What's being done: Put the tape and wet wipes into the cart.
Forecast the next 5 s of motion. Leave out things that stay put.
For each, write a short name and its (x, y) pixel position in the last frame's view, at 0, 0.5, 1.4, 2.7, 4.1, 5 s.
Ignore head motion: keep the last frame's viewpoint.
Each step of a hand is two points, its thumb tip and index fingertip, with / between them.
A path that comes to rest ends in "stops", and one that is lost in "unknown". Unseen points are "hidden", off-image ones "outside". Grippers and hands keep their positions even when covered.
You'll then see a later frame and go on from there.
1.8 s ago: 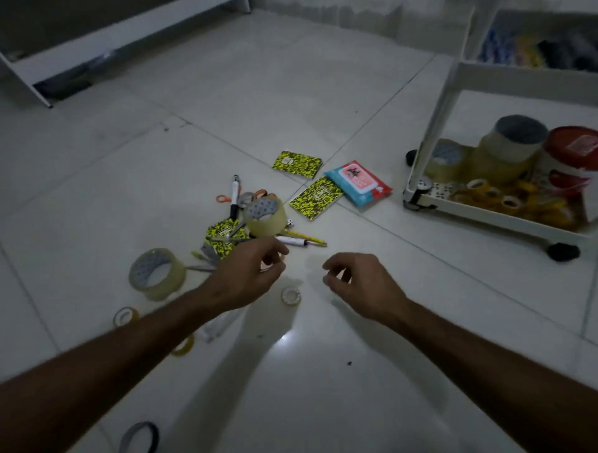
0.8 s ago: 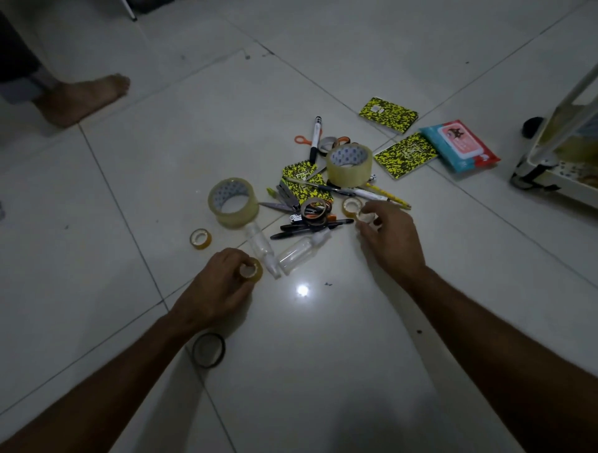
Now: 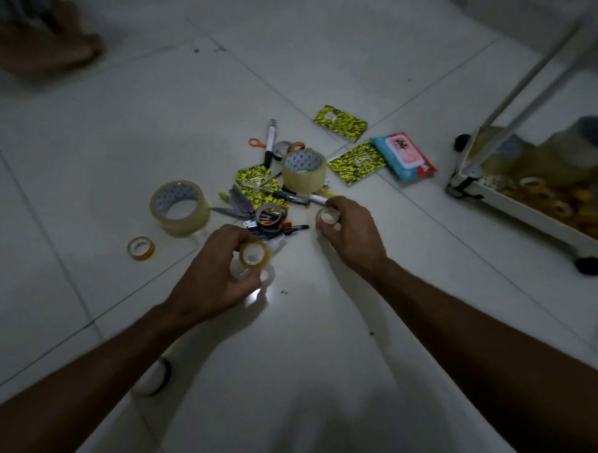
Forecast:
small pale tape roll: (328, 218) (581, 202) hidden outside hidden hidden
small yellow tape roll: (253, 254) (493, 188) hidden (585, 195) hidden hidden
small yellow tape roll: (326, 222) (553, 215) hidden hidden hidden hidden
large clear packing tape roll: (304, 171) (304, 171) (304, 171) (304, 171) (304, 173) (193, 152)
left hand: (261, 274)/(257, 246) (489, 208)/(503, 181) (579, 198)/(580, 196) (559, 212)/(582, 193) (315, 190)/(306, 157) (205, 169)/(174, 122)
right hand: (320, 223)/(325, 205) (548, 211)/(558, 201) outside outside (332, 175)/(331, 172) (199, 218)/(199, 217)

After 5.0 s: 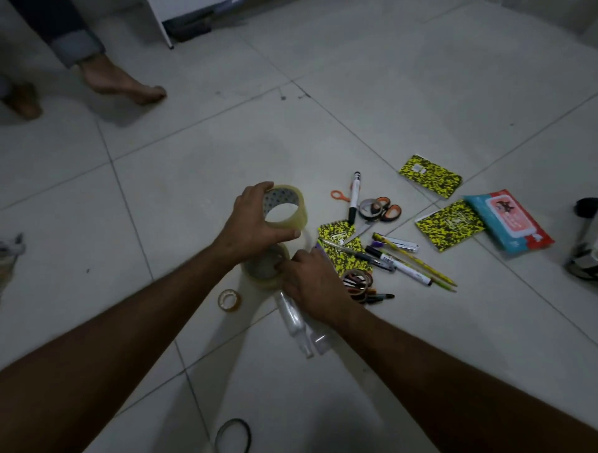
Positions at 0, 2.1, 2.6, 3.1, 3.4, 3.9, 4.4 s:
large clear packing tape roll: (284, 208) outside outside outside hidden hidden hidden
large clear packing tape roll: (265, 265) outside outside outside outside outside outside
left hand: (298, 233)/(272, 184) outside unknown
right hand: (287, 280)/(286, 276) outside outside outside outside outside (547, 235)/(545, 224)

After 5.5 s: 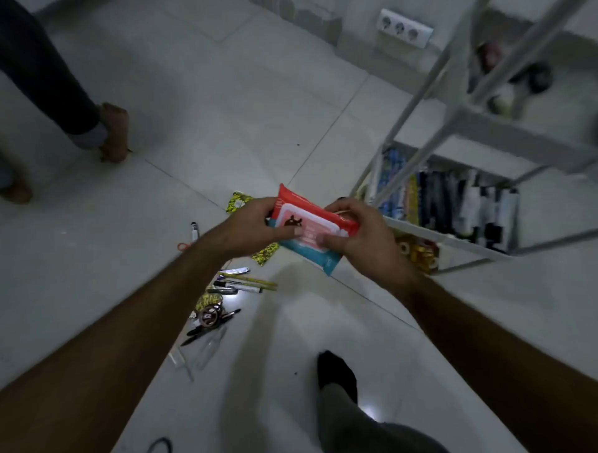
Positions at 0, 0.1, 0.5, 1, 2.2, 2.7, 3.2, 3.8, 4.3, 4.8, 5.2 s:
red and blue wet wipes pack: (311, 228) (330, 221) outside hidden hidden hidden hidden hidden hidden hidden hidden
yellow and black patterned notebook: (239, 203) (239, 203) (239, 203) (239, 203) (239, 203) (239, 203) (239, 203) (251, 207) (250, 210) (259, 220) (267, 241)
yellow and black patterned notebook: (265, 253) (265, 253) (265, 253) (265, 253) (265, 253) (265, 253) (265, 253) (265, 244) (274, 243) (276, 239) (284, 248)
left hand: (301, 231)/(302, 215) (317, 221)/(321, 199) unknown
right hand: (318, 239)/(326, 214) (348, 229)/(372, 202) unknown

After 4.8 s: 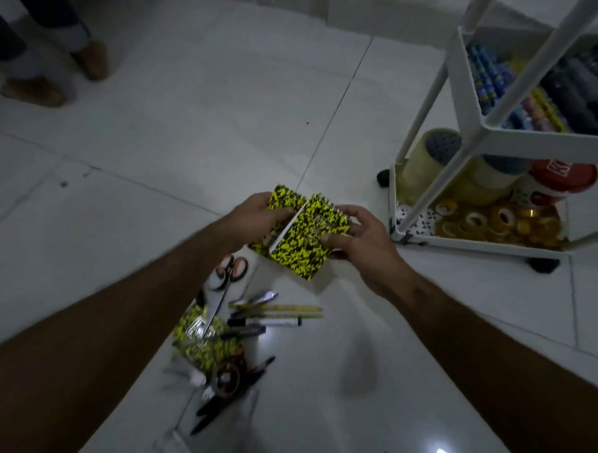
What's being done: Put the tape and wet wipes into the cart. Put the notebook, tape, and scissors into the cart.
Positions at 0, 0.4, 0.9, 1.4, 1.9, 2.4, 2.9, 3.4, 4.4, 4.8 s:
yellow and black patterned notebook: (278, 213) (356, 110) hidden hidden hidden hidden hidden hidden hidden hidden
yellow and black patterned notebook: (310, 236) (411, 140) hidden hidden hidden hidden hidden hidden hidden hidden
left hand: (290, 212)/(291, 218) (398, 100)/(412, 102) unknown
right hand: (323, 245)/(331, 217) (448, 155)/(481, 81) unknown

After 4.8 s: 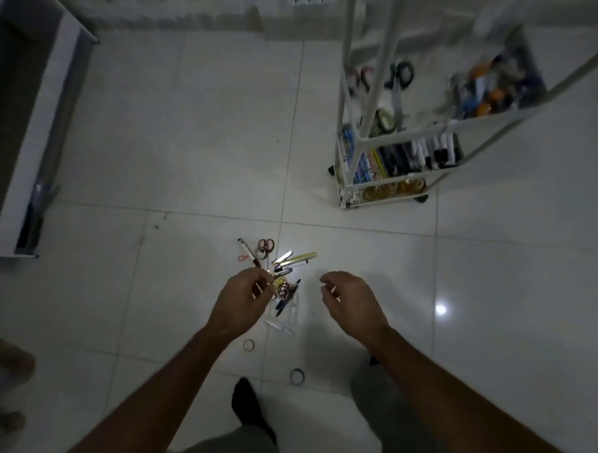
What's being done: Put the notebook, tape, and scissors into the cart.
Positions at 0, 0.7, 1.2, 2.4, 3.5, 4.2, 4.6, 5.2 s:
thin dark tape ring: (284, 290) (282, 291) (303, 258) hidden hidden hidden hidden hidden
pair of yellow pencils: (297, 259) (297, 259) (297, 259) (297, 259) (312, 255) (345, 230) (388, 156) (366, 156)
left hand: (271, 288)/(273, 285) (265, 289)/(272, 280) (288, 268)/(293, 258) (313, 241)/(312, 225) (300, 257)/(301, 256) (335, 244)/(337, 243) (354, 169)/(353, 146) (354, 162)/(359, 157)
right hand: (324, 287)/(320, 279) (282, 298)/(284, 285) (302, 263)/(311, 255) (332, 234)/(335, 232) (323, 257)/(324, 262) (343, 229)/(337, 230) (386, 161)/(378, 161) (367, 159)/(376, 153)

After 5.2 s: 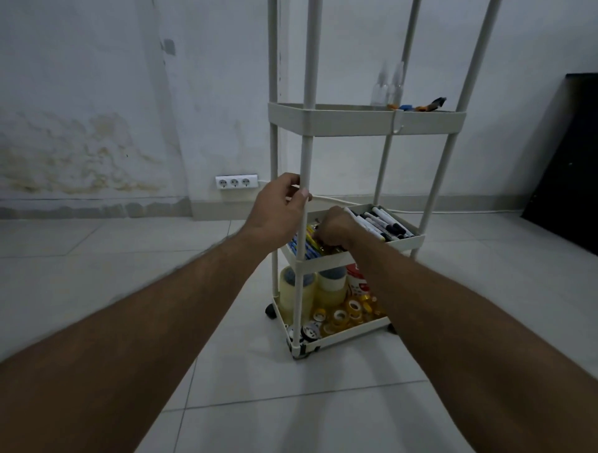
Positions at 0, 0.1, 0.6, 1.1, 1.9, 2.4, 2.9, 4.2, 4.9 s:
white marker with black cap: outside outside outside outside (240, 449) (305, 309) (357, 170) (464, 84) (402, 202)
small purple and silver stapler: outside outside outside outside outside (269, 316) (294, 205) hidden hidden
left hand: (303, 187)/(308, 185) (306, 194)/(306, 187) (238, 379)/(236, 355) outside (208, 449)/(206, 442) (275, 318)/(283, 327) (301, 188)/(310, 201) (391, 110)/(376, 112) (386, 106)/(382, 114)
right hand: (316, 236)/(324, 232) (324, 235)/(324, 233) (283, 352)/(272, 344) outside outside (283, 331)/(284, 323) (360, 185)/(348, 190) (456, 96)/(455, 94) (399, 211)/(397, 216)

